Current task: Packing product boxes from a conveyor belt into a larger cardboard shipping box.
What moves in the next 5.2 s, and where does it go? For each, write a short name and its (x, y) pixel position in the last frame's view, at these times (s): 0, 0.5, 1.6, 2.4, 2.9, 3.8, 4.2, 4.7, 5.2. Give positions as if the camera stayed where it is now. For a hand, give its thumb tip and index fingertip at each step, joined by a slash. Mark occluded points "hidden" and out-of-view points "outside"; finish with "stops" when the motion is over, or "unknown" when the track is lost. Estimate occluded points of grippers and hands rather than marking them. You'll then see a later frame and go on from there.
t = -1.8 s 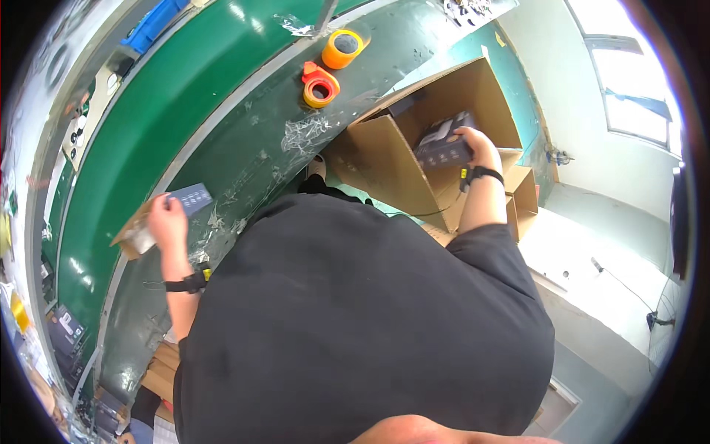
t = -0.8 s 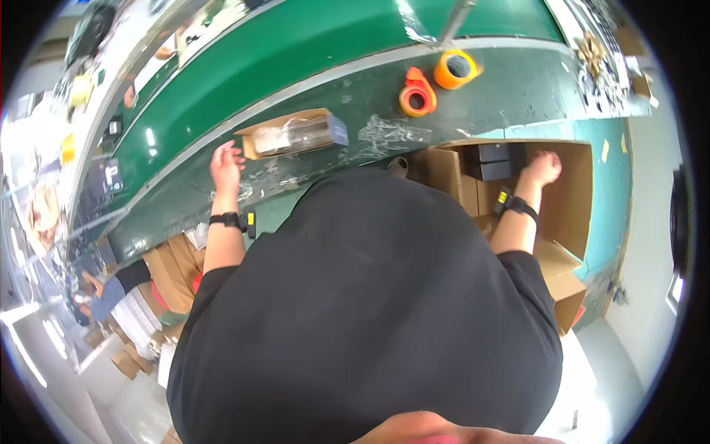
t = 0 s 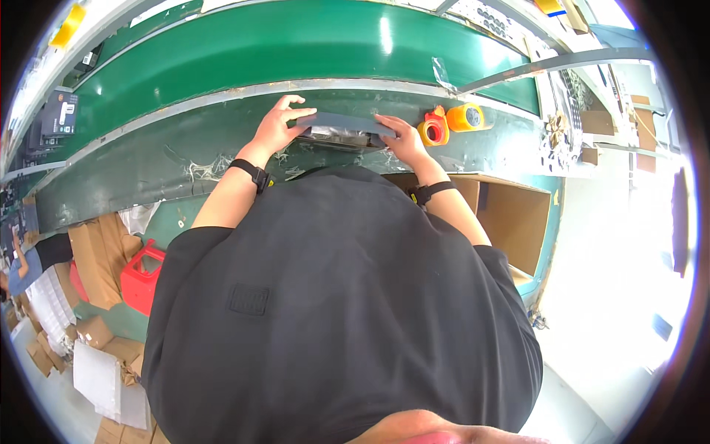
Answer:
dark blue product box: (342, 129) (343, 135) (446, 114) (458, 242) (465, 206) (481, 214) (481, 214) hidden hidden
left hand: (304, 126)/(316, 104) (313, 147)/(326, 117) (325, 103)/(328, 86) (330, 165)/(327, 156) (273, 197)/(272, 195) (250, 199)/(248, 195) (284, 192)/(282, 189) (252, 226)/(250, 228) (257, 212)/(259, 206)
right hand: (383, 138)/(375, 116) (373, 155)/(383, 124) (453, 167)/(486, 150) (460, 230)/(455, 240) (447, 205)/(451, 227) (442, 186)/(446, 188) (436, 179)/(440, 178) (473, 195)/(468, 192) (480, 142)/(476, 138)

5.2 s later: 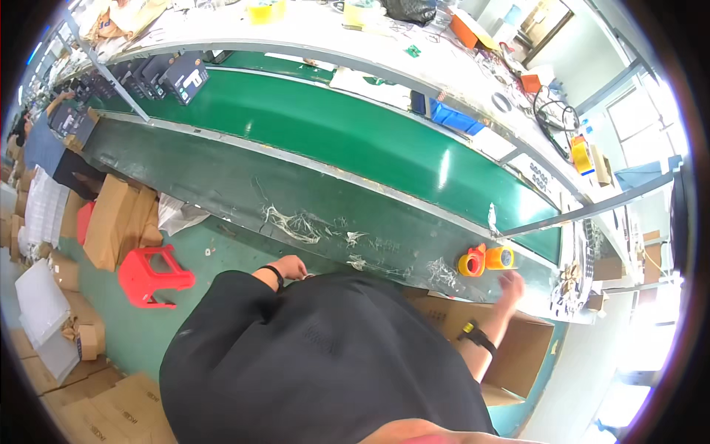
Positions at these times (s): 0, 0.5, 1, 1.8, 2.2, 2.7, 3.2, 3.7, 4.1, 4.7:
left hand: (301, 278)/(304, 273) (273, 198)/(291, 185) (237, 256)/(279, 193) (289, 306)/(320, 258) (259, 271)/(303, 220) (292, 287)/(326, 249) (284, 277)/(311, 231) (288, 285)/(305, 267) (302, 300)/(302, 298) (304, 297)/(299, 296)
right hand: (508, 276)/(505, 273) (398, 265)/(398, 261) (321, 260)/(320, 244) (342, 265)/(336, 271) (340, 270)/(337, 269) (343, 265)/(339, 268) (337, 266)/(333, 263) (314, 289)/(318, 282) (311, 298)/(310, 296) (309, 299)/(306, 298)

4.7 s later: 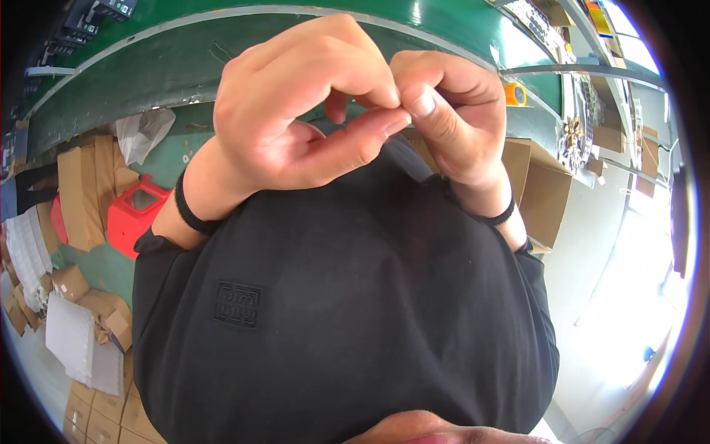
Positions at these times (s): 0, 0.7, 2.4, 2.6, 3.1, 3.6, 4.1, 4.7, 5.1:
left hand: (380, 105)/(391, 92) (312, 70)/(360, 62) (545, 75)/(529, 22) (543, 66)/(524, 26) (540, 66)/(531, 22) (537, 80)/(529, 32) (558, 92)/(548, 40) (545, 63)/(543, 14) (571, 81)/(558, 19)
right hand: (404, 99)/(388, 103) (414, 70)/(385, 52) (550, 78)/(548, 51) (568, 85)/(562, 61) (569, 91)/(571, 87) (563, 93)/(567, 93) (569, 95)/(573, 91) (565, 76)/(572, 78) (574, 78)/(579, 75)

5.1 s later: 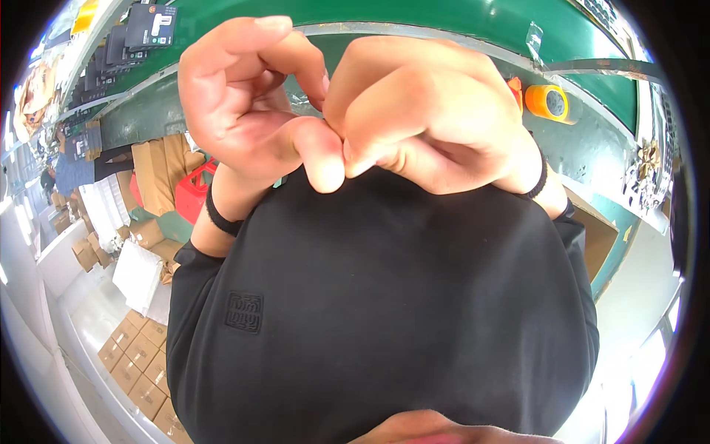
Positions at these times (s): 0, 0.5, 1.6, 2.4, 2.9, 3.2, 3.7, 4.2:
left hand: (359, 156)/(272, 14) (322, 205)/(259, 43) (290, 111)/(270, 87) (279, 83)/(274, 74) (296, 86)/(292, 67) (320, 88)/(315, 73) (332, 96)/(335, 77) (331, 147)/(331, 145)
right hand: (337, 159)/(351, 146) (324, 204)/(324, 179) (339, 156)/(318, 122) (328, 139)/(291, 92) (341, 106)/(332, 85) (348, 85)/(352, 71) (353, 102)/(367, 75) (355, 155)/(361, 115)

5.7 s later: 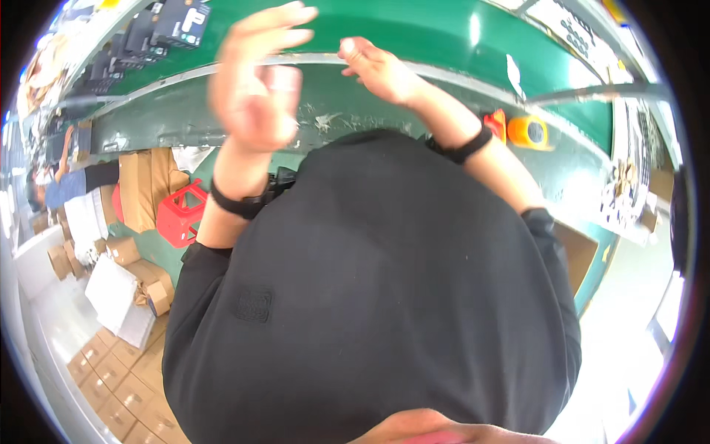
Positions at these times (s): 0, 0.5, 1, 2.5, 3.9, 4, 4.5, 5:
dark blue product box: (181, 24) (181, 24) (181, 24) (407, 115) (398, 115) (398, 114) (591, 201) (543, 274)
left hand: (297, 57)/(314, 22) (240, 65)/(250, 67) (193, 56)/(190, 55) (347, 100)/(351, 90) (378, 129)/(392, 107) (379, 129)/(393, 107) (332, 122)/(335, 114) (407, 143)/(410, 131)
right hand: (344, 50)/(341, 54) (382, 112)/(391, 103) (440, 194)/(448, 192) (452, 138)/(454, 106) (436, 150)/(429, 109) (433, 148)/(428, 108) (563, 246)/(591, 237) (513, 271)/(506, 280)

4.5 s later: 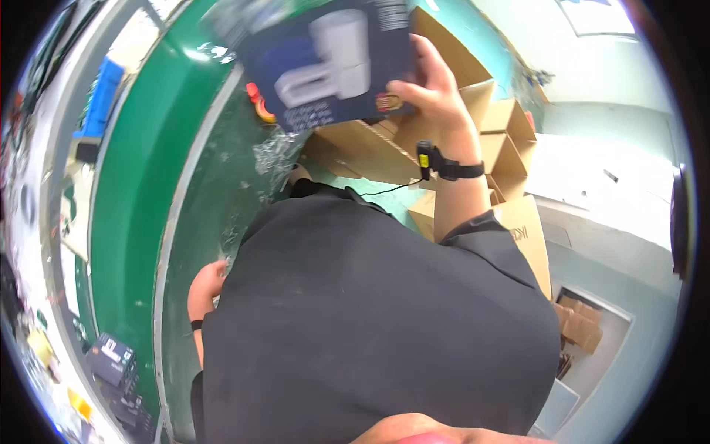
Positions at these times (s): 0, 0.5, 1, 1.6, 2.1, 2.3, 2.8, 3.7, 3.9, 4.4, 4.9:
dark blue product box: (327, 64) (422, 106) (407, 97) hidden hidden hidden hidden hidden hidden hidden hidden
dark blue product box: (111, 359) (111, 359) (111, 359) (111, 359) (111, 359) (111, 359) (124, 348) (232, 208) (240, 190) (236, 197) (237, 199)
left hand: (225, 262)/(220, 254) (256, 206)/(247, 196) (264, 250)/(258, 233) (255, 218)/(255, 211) (207, 278)/(208, 275) (163, 333)/(164, 332) (120, 358)/(120, 356) (169, 290)/(164, 280) (202, 256)/(194, 245) (221, 234)/(200, 220) (240, 229)/(221, 215)
right hand: (389, 86)/(394, 38) (421, 108)/(428, 117) (391, 121)/(400, 122) (415, 52)/(408, 52) (306, 62)/(314, 65) (259, 169)/(261, 171) (286, 194)/(284, 189) (257, 197)/(227, 166) (270, 153)/(240, 141) (259, 154)/(230, 164) (265, 175)/(235, 173)

